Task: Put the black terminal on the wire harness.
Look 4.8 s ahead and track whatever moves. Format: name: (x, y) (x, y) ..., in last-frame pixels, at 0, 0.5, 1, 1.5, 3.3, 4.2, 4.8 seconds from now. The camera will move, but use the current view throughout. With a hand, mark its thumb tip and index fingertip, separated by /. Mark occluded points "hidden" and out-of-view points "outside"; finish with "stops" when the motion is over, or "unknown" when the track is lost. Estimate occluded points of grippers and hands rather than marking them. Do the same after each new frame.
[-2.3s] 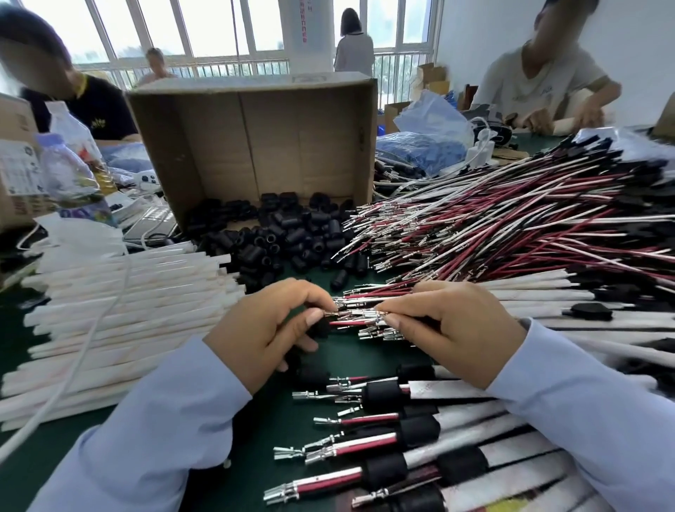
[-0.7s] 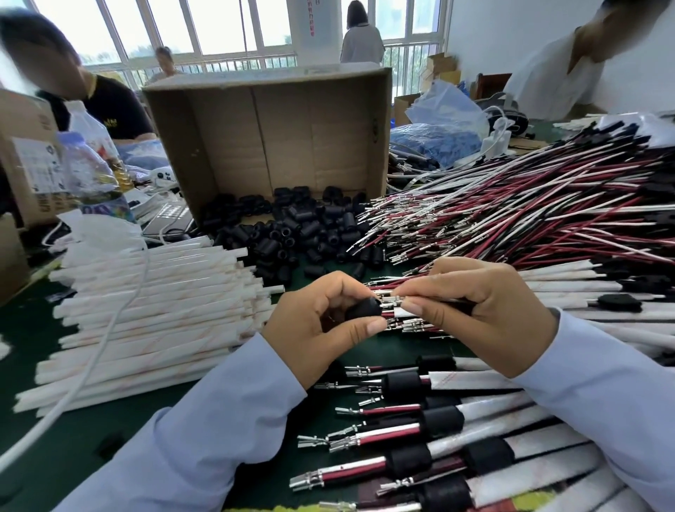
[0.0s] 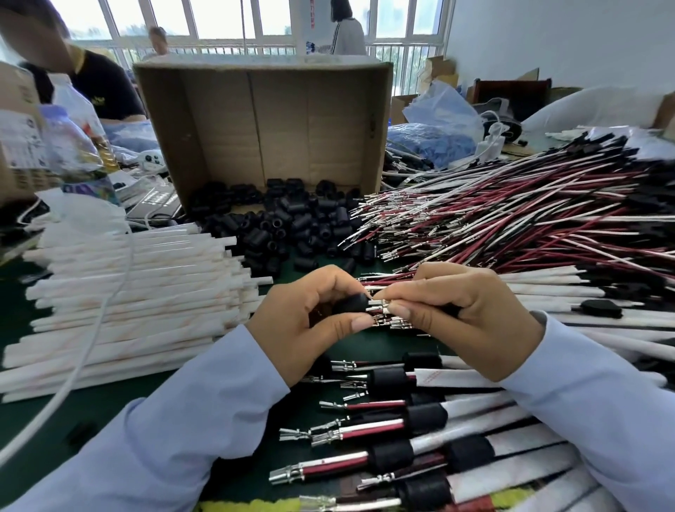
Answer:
black cylindrical terminal cap: (350, 305) (351, 313) (371, 317) (390, 321) (424, 357) stops
white-sleeved wire harness: (451, 311) (459, 324) (470, 336) (485, 333) (472, 356) stops
black cylindrical terminal cap: hidden hidden hidden hidden (302, 382) (231, 373) (364, 292)
white-sleeved wire harness: hidden hidden hidden hidden (478, 322) (461, 321) (472, 306)
left hand: (374, 319)/(370, 301) (375, 322)/(372, 310) (369, 307)/(366, 334) (420, 340)/(401, 310) (316, 399)/(300, 381) (236, 362)/(248, 350) (349, 290)/(381, 300)
right hand: (394, 302)/(374, 293) (395, 308)/(367, 295) (375, 327)/(355, 312) (371, 348)/(361, 280) (405, 310)/(423, 322) (402, 308)/(382, 309) (412, 295)/(398, 298)

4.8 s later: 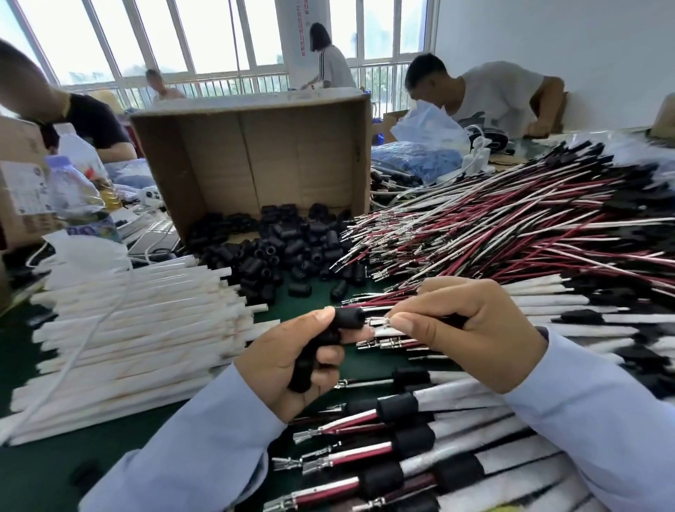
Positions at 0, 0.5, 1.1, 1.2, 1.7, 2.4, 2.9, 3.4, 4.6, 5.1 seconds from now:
black cylindrical terminal cap: (348, 318) (349, 320) (343, 318) (342, 318) (353, 337) (408, 358) (410, 378) (410, 378) (410, 378) hidden
white-sleeved wire harness: (454, 324) (453, 327) (447, 333) (446, 334) (445, 346) (446, 360) (448, 372) (448, 372) (448, 372) hidden
black cylindrical terminal cap: (323, 340) (327, 343) (320, 344) (319, 344) (306, 355) (286, 372) (284, 392) (273, 337) (310, 349) (311, 356)
white-sleeved wire harness: hidden hidden hidden hidden hidden (414, 333) (413, 328) (412, 302) (432, 325) (424, 349)
left hand: (332, 317)/(364, 325) (347, 314)/(363, 326) (337, 317)/(355, 323) (335, 322)/(351, 324) (341, 339)/(348, 328) (338, 351)/(332, 387) (342, 402)/(321, 404) (262, 315)/(287, 321) (336, 356)/(336, 362) (335, 358)/(332, 367)
right hand: (392, 319)/(380, 321) (389, 319)/(374, 307) (384, 313)/(366, 306) (382, 316)/(365, 311) (379, 336)/(383, 351) (361, 377)/(397, 370) (378, 309)/(395, 310) (361, 316)/(360, 300) (361, 323)/(339, 314) (350, 344)/(339, 352)

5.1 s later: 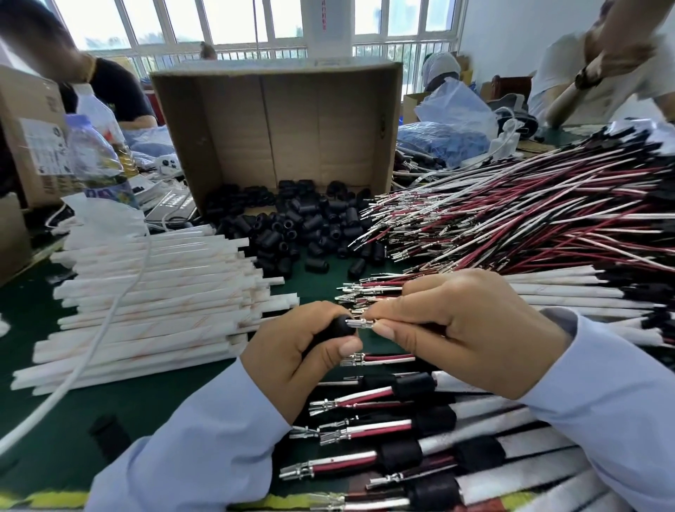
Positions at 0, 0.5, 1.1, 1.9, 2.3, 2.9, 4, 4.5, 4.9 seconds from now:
black cylindrical terminal cap: (334, 328) (339, 337) (340, 342) (321, 345) (326, 354) (331, 363) (410, 342) (395, 384) (395, 384)
white-sleeved wire harness: (454, 329) (463, 340) (457, 351) (449, 351) (450, 364) (455, 375) (466, 352) (443, 376) (440, 375)
left hand: (360, 332)/(354, 341) (355, 334)/(353, 339) (336, 321)/(352, 364) (323, 307)/(331, 365) (329, 313)/(327, 386) (342, 326)/(325, 391) (415, 326)/(405, 320) (382, 413)/(364, 393) (245, 341)/(238, 318)
right hand: (378, 319)/(363, 327) (377, 324)/(368, 332) (376, 334)/(376, 347) (374, 340)/(342, 333) (373, 347)/(353, 355) (363, 354)/(365, 366) (371, 344)/(401, 335) (433, 331)/(487, 341) (417, 272)/(423, 275)

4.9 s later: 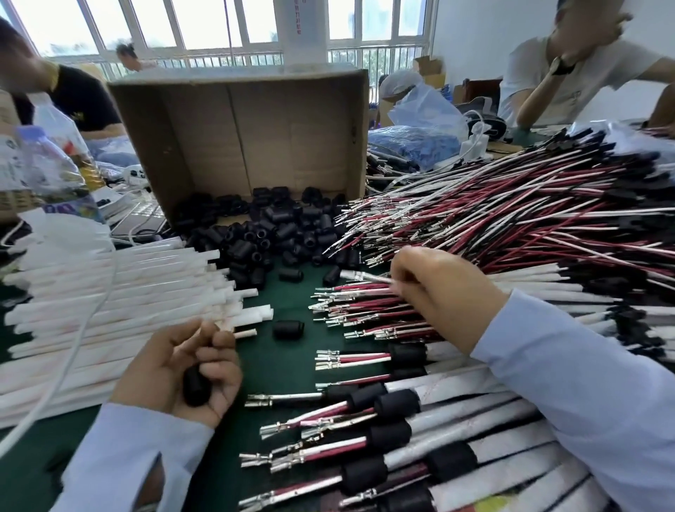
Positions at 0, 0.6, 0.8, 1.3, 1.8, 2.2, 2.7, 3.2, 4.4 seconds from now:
black cylindrical terminal cap: (196, 385) (323, 287) (333, 289) (331, 298) (399, 350) (406, 349) (407, 380) (398, 390) (398, 390)
white-sleeved wire harness: (443, 291) (456, 298) (453, 299) (448, 311) (437, 352) (446, 345) (456, 377) (462, 384) (439, 381)
black cylindrical terminal cap: (288, 329) (288, 329) (288, 329) (288, 329) (288, 329) (288, 329) (288, 329) (288, 329) (363, 304)
left hand: (202, 366)/(201, 338) (319, 303)/(330, 280) (325, 303)/(342, 281) (322, 313)/(339, 290) (393, 335)/(360, 364) (375, 381)/(375, 345) (371, 376)/(391, 369) (395, 398)/(399, 362) (356, 322)/(365, 303)
right hand: (389, 279)/(394, 282) (393, 286)/(397, 298) (392, 283)/(374, 288) (385, 296)/(384, 310) (351, 359)/(368, 340) (420, 323)/(461, 338) (441, 344)/(456, 341) (446, 362)/(453, 345) (406, 291)/(386, 290)

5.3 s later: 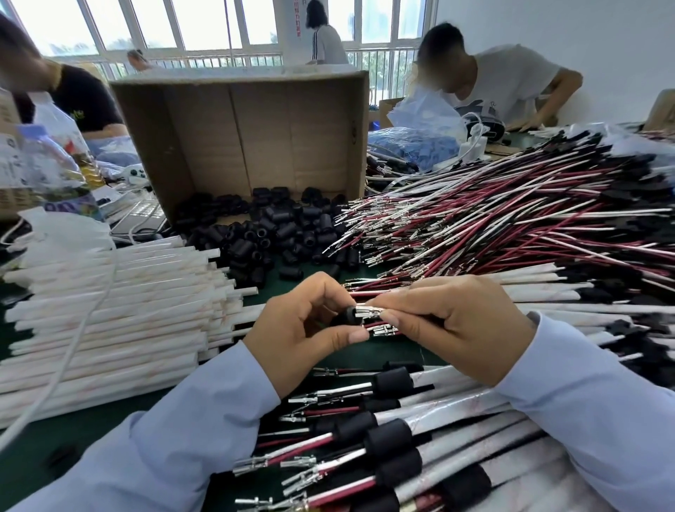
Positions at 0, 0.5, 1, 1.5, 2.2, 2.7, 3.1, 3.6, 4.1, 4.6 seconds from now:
black cylindrical terminal cap: (347, 315) (340, 322) (374, 349) (390, 335) (396, 350) stops
white-sleeved wire harness: (454, 321) (450, 336) (445, 347) (440, 342) (451, 355) (438, 345) stops
black cylindrical terminal cap: (290, 272) (290, 272) (290, 272) (290, 272) (290, 272) (300, 268) (308, 265) (316, 261) (374, 355) (359, 341)
white-sleeved wire harness: hidden hidden hidden hidden (447, 294) (451, 284) (461, 268) (457, 278) stops
left hand: (368, 332)/(355, 310) (362, 330)/(354, 316) (390, 334)/(374, 355) (374, 312)/(369, 356) (347, 374)/(368, 370) (308, 259)/(310, 253) (289, 280)/(286, 270) (313, 265)/(317, 246) (346, 322)/(352, 305) (374, 357)/(376, 334)
right hand: (383, 306)/(360, 304) (381, 322)/(378, 333) (356, 364)/(369, 320) (351, 345)/(372, 338) (384, 290)/(389, 284) (387, 276)/(429, 290) (400, 251)/(396, 260) (388, 257)/(403, 284) (394, 262)/(397, 266) (392, 265)/(398, 278)

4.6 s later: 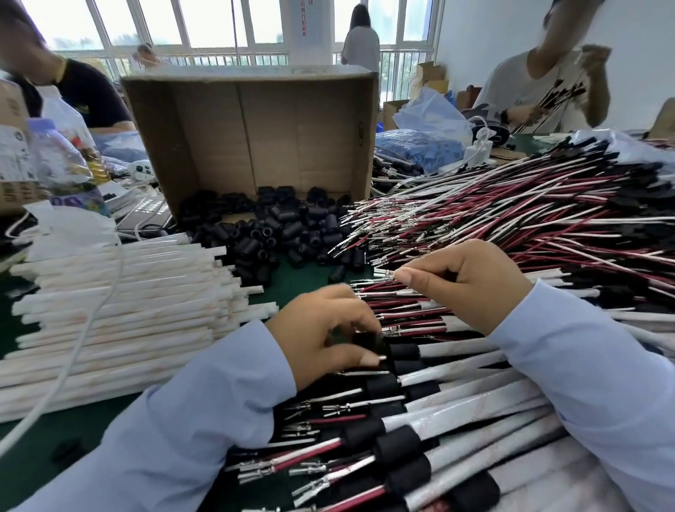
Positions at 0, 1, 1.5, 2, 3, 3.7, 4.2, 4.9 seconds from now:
black cylindrical terminal cap: (366, 342) (354, 276) (358, 284) (359, 281) (361, 285) hidden hidden (398, 377)
white-sleeved wire harness: (464, 282) (459, 290) (460, 290) (460, 297) (447, 309) (439, 326) (442, 335) (447, 374)
left hand: (381, 359)/(383, 336) (346, 276)/(365, 272) (349, 279)/(370, 281) (348, 278)/(369, 278) (354, 285)/(361, 280) (415, 312)/(382, 331) (405, 341)/(393, 329) (357, 381)/(345, 383)
right hand: (401, 267)/(406, 280) (395, 268)/(371, 254) (400, 270)/(381, 263) (398, 273)/(378, 267) (383, 299)/(369, 282) (361, 351)/(358, 297) (357, 354)/(378, 326) (387, 360)/(392, 345)

